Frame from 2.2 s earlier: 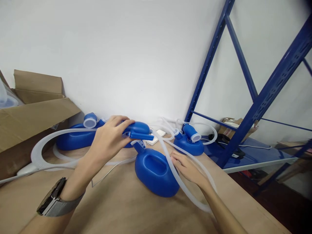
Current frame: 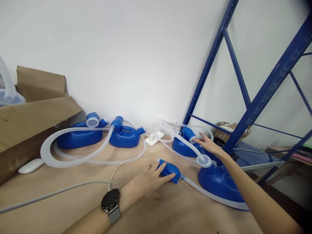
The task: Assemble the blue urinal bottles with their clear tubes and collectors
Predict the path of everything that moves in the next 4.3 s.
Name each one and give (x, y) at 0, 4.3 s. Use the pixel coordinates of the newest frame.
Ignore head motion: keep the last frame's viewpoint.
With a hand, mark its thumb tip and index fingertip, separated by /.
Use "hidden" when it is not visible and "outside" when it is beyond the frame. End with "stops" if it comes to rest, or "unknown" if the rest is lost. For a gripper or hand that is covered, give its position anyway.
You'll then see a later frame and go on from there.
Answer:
blue urinal bottle: (186, 147) (160, 167)
clear tube with cap: (210, 133) (191, 94)
left hand: (161, 200)/(175, 173) (147, 178)/(151, 173)
right hand: (194, 137)/(199, 132) (188, 150)/(189, 142)

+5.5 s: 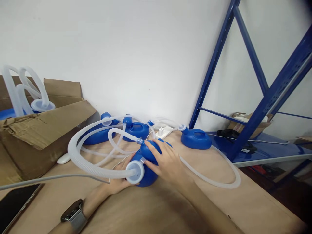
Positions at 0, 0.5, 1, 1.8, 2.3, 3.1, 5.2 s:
blue urinal bottle: (146, 170) (147, 168) (148, 169) (154, 169) (154, 162) (157, 163) (164, 168)
blue collector cup: (151, 150) (158, 149) (147, 147) (156, 150) (164, 152) (151, 132) (148, 134)
clear tube with cap: (73, 150) (80, 149) (73, 157) (81, 152) (84, 140) (101, 131) (107, 129)
left hand: (138, 181)/(138, 154) (139, 180)/(139, 156) (137, 178)/(137, 156) (141, 180)/(141, 175) (133, 162)/(124, 177) (127, 157)/(124, 165) (142, 154)/(137, 162)
right hand: (146, 159)/(146, 142) (151, 156)/(156, 139) (145, 155)/(144, 137) (153, 159)/(151, 138) (164, 162)/(156, 141) (152, 130)/(150, 127) (146, 140)/(156, 129)

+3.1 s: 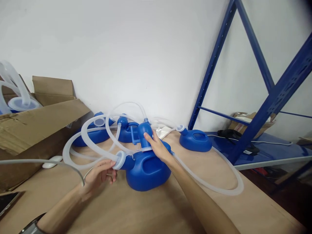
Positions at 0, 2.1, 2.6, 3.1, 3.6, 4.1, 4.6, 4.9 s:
blue urinal bottle: (148, 171) (156, 177) (158, 179) (158, 175) stops
blue collector cup: (145, 134) (142, 136) (143, 137) (144, 136) (146, 135) (152, 136) (154, 138) (150, 140)
clear tube with cap: (85, 133) (92, 131) (96, 148) (79, 151) (75, 149) (77, 150) (91, 130) (85, 135)
small metal hose clip: hidden hidden hidden hidden hidden hidden (137, 139) (134, 149)
left hand: (117, 162)/(113, 171) (134, 159)/(129, 168) (131, 147)/(129, 153) (109, 138)/(105, 147) (107, 154)/(113, 150) (133, 126)/(127, 112) (136, 145)/(137, 131) (137, 142)/(128, 154)
right hand: (145, 132)/(145, 128) (139, 142)/(151, 131) (140, 143)/(150, 131) (142, 141)/(152, 131) (145, 138)/(153, 131) (151, 146)/(150, 122) (159, 144)/(151, 125) (159, 139)/(148, 131)

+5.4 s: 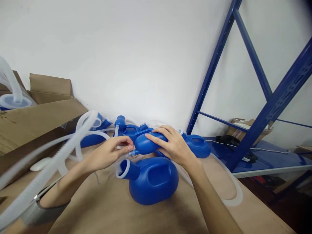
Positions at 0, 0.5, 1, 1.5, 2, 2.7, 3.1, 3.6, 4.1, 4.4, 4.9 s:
blue collector cup: (149, 143) (148, 146) (145, 146) (146, 145) (148, 148) (148, 148) (145, 148) stops
clear tube with cap: (73, 143) (68, 151) (55, 139) (53, 143) (70, 150) stops
small metal hose clip: (133, 152) (133, 152) (128, 156) (129, 156) hidden hidden (132, 147) stops
left hand: (136, 146)/(133, 151) (139, 149)/(135, 151) (137, 148)/(127, 154) (136, 147)/(129, 153) (134, 144)/(132, 148) (134, 147)/(134, 150) (135, 142)/(132, 148) (134, 151)/(125, 148) (137, 151)/(121, 152) (136, 148)/(132, 145) (136, 154)/(128, 149)
right hand: (158, 142)/(146, 135) (155, 149)/(145, 136) (154, 144)/(143, 141) (154, 144)/(143, 140) (150, 154)/(145, 136) (147, 158)/(145, 137) (146, 157)/(143, 138) (146, 158)/(144, 137) (147, 157)/(146, 137) (146, 157)/(145, 137) (146, 159)/(144, 138)

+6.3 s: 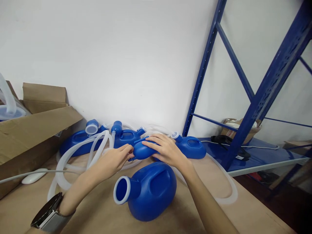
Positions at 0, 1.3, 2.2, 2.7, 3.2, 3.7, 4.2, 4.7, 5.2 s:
blue collector cup: (145, 150) (147, 152) (147, 154) (161, 152) (157, 153) (135, 173) (128, 181) (129, 187) (127, 192)
clear tube with cap: (66, 157) (67, 156) (66, 157) (66, 158) (72, 158) (75, 161) (73, 161) (78, 157) (74, 157)
small metal hose clip: hidden hidden hidden (132, 157) (126, 146) (116, 131) (121, 133) (131, 142) (131, 145)
left hand: (132, 152)/(130, 156) (129, 158)/(132, 160) unknown
right hand: (152, 153)/(141, 142) (154, 156)/(143, 144) (154, 158)/(143, 147) (165, 159)/(160, 143) (160, 154)/(158, 139) (138, 197)/(130, 160) (130, 207)/(114, 164) (133, 193)/(126, 163) (130, 195)/(122, 168)

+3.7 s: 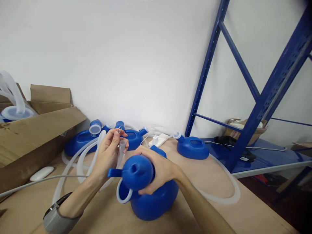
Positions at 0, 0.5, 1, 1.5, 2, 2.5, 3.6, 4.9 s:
blue collector cup: (138, 172) (131, 180) (132, 186) (130, 190) (134, 177) (137, 178) (137, 174) (134, 180)
small metal hose clip: (119, 131) (124, 133) (134, 142) (134, 145) (133, 146) (132, 153) (134, 151) (132, 154)
left hand: (120, 129)/(123, 133) (125, 132)/(127, 135) (130, 143)/(131, 142) (128, 147)/(128, 148) (125, 153)/(130, 146) (126, 155)/(138, 148) (121, 154)/(138, 144) (124, 154)/(128, 156)
right hand: (141, 196)/(133, 159) (133, 205)/(118, 163) (136, 192)/(129, 162) (133, 194)/(126, 167) (140, 197)/(127, 158) (141, 199)/(128, 159) (138, 200)/(130, 158) (140, 205)/(126, 162)

